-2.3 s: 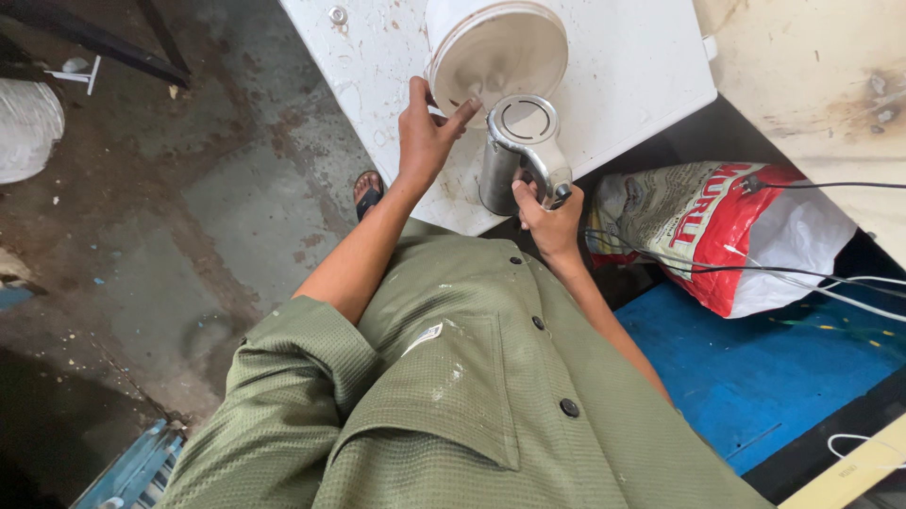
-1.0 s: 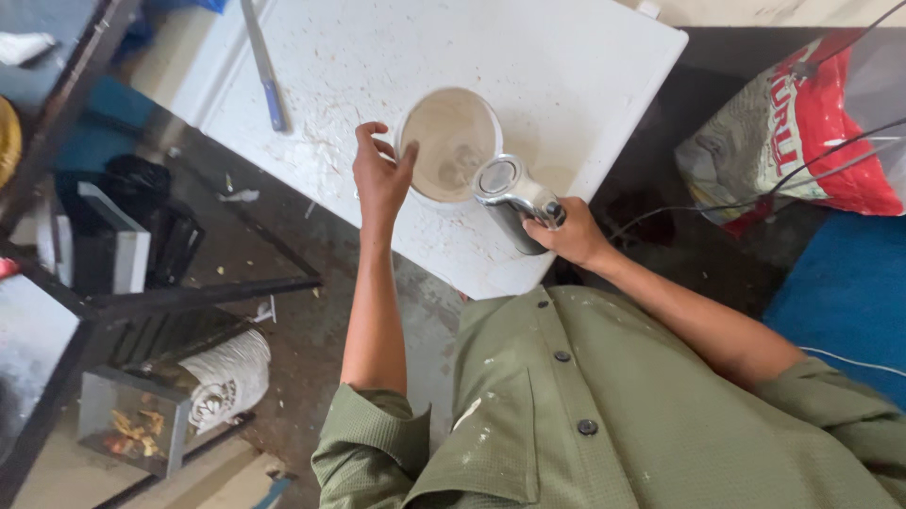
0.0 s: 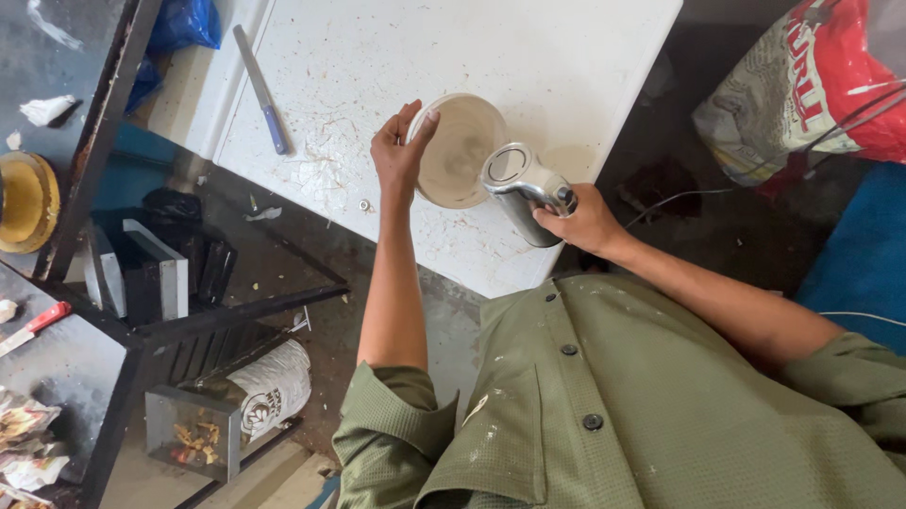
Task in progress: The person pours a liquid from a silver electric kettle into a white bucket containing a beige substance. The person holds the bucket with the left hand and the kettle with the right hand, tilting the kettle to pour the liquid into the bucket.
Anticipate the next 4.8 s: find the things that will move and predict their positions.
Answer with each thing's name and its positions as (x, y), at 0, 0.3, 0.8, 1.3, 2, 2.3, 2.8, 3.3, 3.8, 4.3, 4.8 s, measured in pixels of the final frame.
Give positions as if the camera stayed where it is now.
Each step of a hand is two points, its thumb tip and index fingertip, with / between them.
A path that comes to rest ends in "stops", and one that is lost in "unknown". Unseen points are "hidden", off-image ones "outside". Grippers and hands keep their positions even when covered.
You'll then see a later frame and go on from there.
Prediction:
silver electric kettle: (524, 191) (511, 195) (506, 200) (502, 197) (479, 188) (473, 186) (468, 184) (472, 175) (477, 176) (480, 174) (480, 185)
white plastic bucket: (459, 150) (452, 149) (446, 160) (435, 165) (423, 155) (418, 152) (418, 148) (421, 151) (425, 151) (426, 145) (422, 144)
left hand: (435, 113)/(422, 135) (438, 113)/(417, 105) (447, 109)/(414, 119) (417, 126)/(395, 123) (405, 130)/(381, 121) (392, 125)/(375, 120) (383, 123)/(366, 123) (381, 132)/(372, 168) (390, 130)/(370, 128) stops
right hand: (536, 212)/(536, 208) (527, 217)/(532, 196) (520, 221)/(521, 171) (506, 216)/(516, 167) (487, 208)/(491, 155) (485, 206)/(483, 154) (484, 202)/(480, 145) (492, 198)/(489, 141) (490, 201)/(494, 145) (494, 196)/(497, 143) (486, 203)/(491, 149)

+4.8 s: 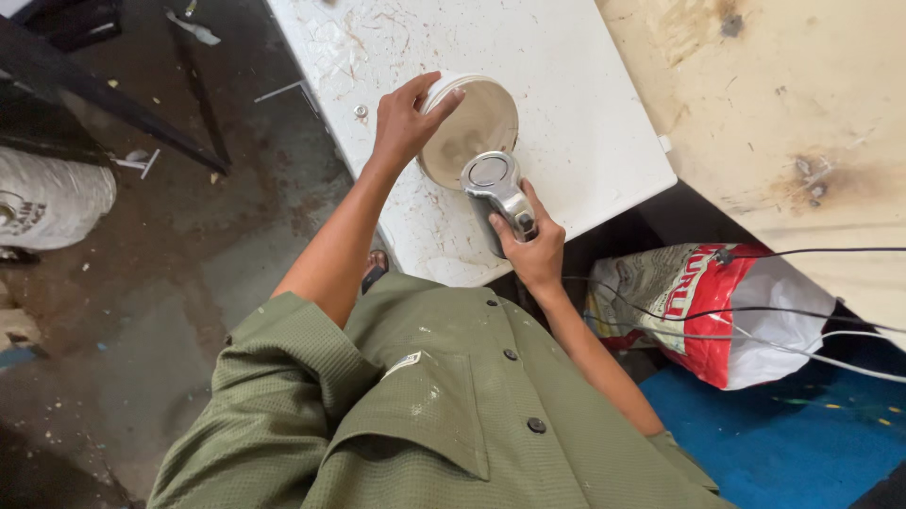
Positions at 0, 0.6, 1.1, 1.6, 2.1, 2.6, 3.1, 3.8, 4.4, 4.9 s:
silver electric kettle: (497, 199) (501, 211) (509, 206) (494, 209) (485, 208) (488, 209) (493, 209) (501, 211) (498, 211) (482, 214)
left hand: (458, 98)/(433, 82) (500, 95)/(463, 88) (520, 93)/(512, 83) (513, 95)/(503, 85) (494, 94)/(481, 86) stops
right hand: (493, 217)/(525, 179) (496, 222)/(522, 192) (503, 216)/(516, 218) (485, 231)/(520, 199) (478, 233)/(514, 198) (479, 231)/(515, 198) (484, 235)/(519, 202) (491, 230)/(524, 200) (490, 231)/(524, 198) (477, 242)/(509, 202)

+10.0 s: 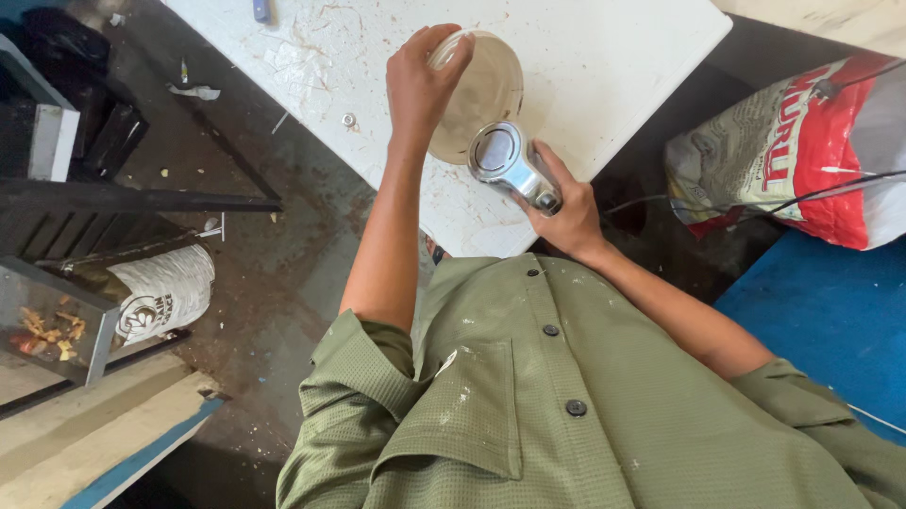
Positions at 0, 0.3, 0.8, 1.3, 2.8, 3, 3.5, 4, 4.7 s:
silver electric kettle: (510, 165) (515, 161) (511, 163) (522, 153) (515, 159) (523, 154) (516, 159) (507, 169) (531, 153)
left hand: (469, 40)/(454, 32) (468, 38)/(454, 32) (467, 39)/(452, 32) (467, 41)/(454, 34) (463, 42)/(449, 34) (462, 41)/(450, 35) (457, 44)/(445, 37) (461, 43)/(433, 47) (470, 43)/(443, 42)
right hand: (516, 196)/(539, 137) (518, 195)/(541, 136) (519, 197)/(538, 140) (523, 182)/(551, 130) (521, 192)/(543, 134) (523, 182)/(550, 131) (520, 191)/(544, 133) (518, 205)/(533, 142) (530, 183)/(562, 128)

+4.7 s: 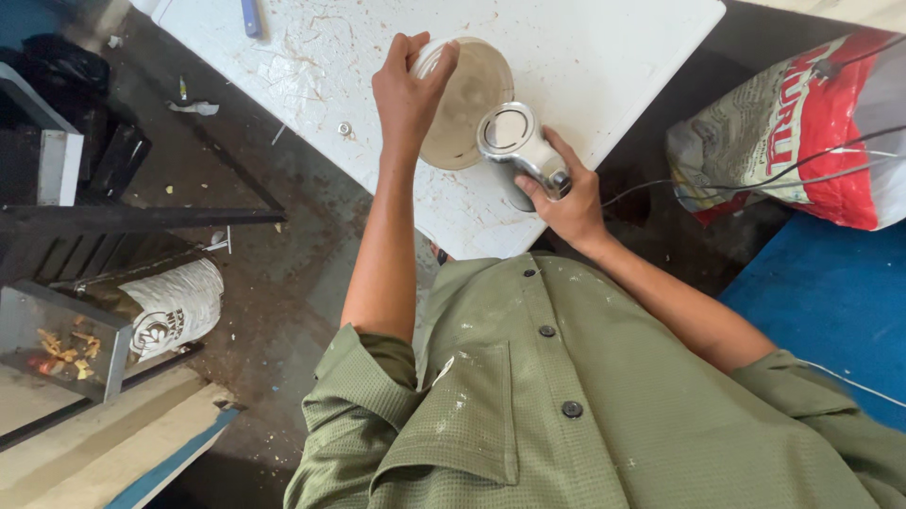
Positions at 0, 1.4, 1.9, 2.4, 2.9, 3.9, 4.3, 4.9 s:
silver electric kettle: (518, 153) (500, 155) (505, 150) (515, 137) (504, 137) (504, 154) (511, 146) (502, 147)
left hand: (452, 46)/(426, 47) (455, 43)/(428, 48) (450, 44)/(423, 47) (447, 41)/(420, 42) (452, 40)/(423, 43) (440, 40)/(411, 45) (438, 44)/(415, 49) (428, 41)/(407, 50)
right hand: (518, 182)/(547, 127) (511, 190)/(526, 133) (516, 185)/(530, 124) (518, 165)/(536, 107) (518, 170)/(532, 109) (514, 179)/(516, 121) (516, 166)/(534, 110) (525, 177)/(522, 113)

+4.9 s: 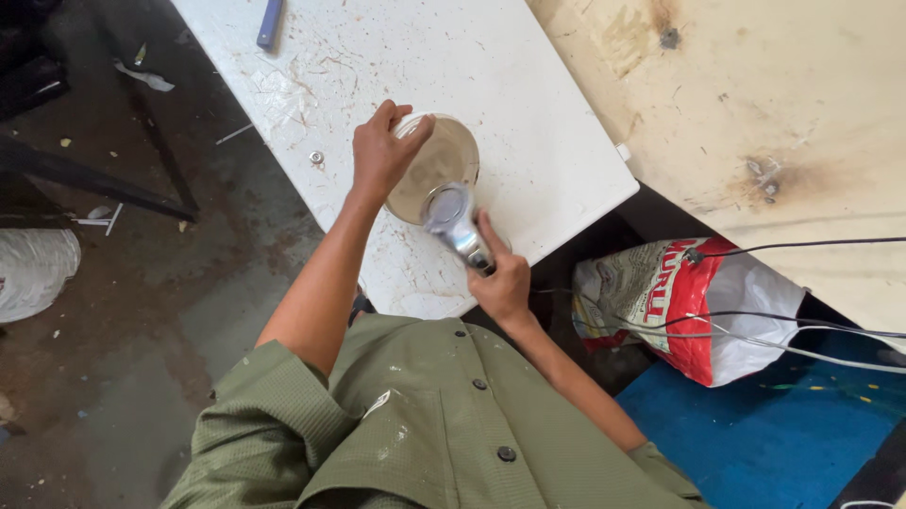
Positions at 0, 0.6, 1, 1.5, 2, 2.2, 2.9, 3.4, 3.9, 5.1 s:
silver electric kettle: (459, 226) (453, 225) (463, 223) (460, 225) (454, 231) (450, 228) (463, 223) (457, 227) (460, 232) (482, 235)
white plastic bucket: (432, 168) (426, 165) (420, 168) (416, 170) (418, 172) (422, 166) (424, 171) (427, 172) (431, 169) (451, 178)
left hand: (427, 122)/(403, 120) (422, 119)/(399, 116) (421, 121)/(396, 118) (427, 128)/(400, 119) (428, 126)/(400, 120) (426, 121)/(401, 114) (424, 122)/(401, 119) (429, 124)/(404, 124) (421, 118)/(393, 129) (467, 139)/(441, 124)
right hand: (468, 258)/(484, 206) (457, 254)/(473, 205) (463, 247)/(488, 203) (459, 249)/(481, 207) (455, 250)/(469, 207) (456, 253)/(474, 206) (467, 246)/(489, 202) (462, 257)/(474, 212) (479, 264)/(477, 211) (478, 261)/(503, 222)

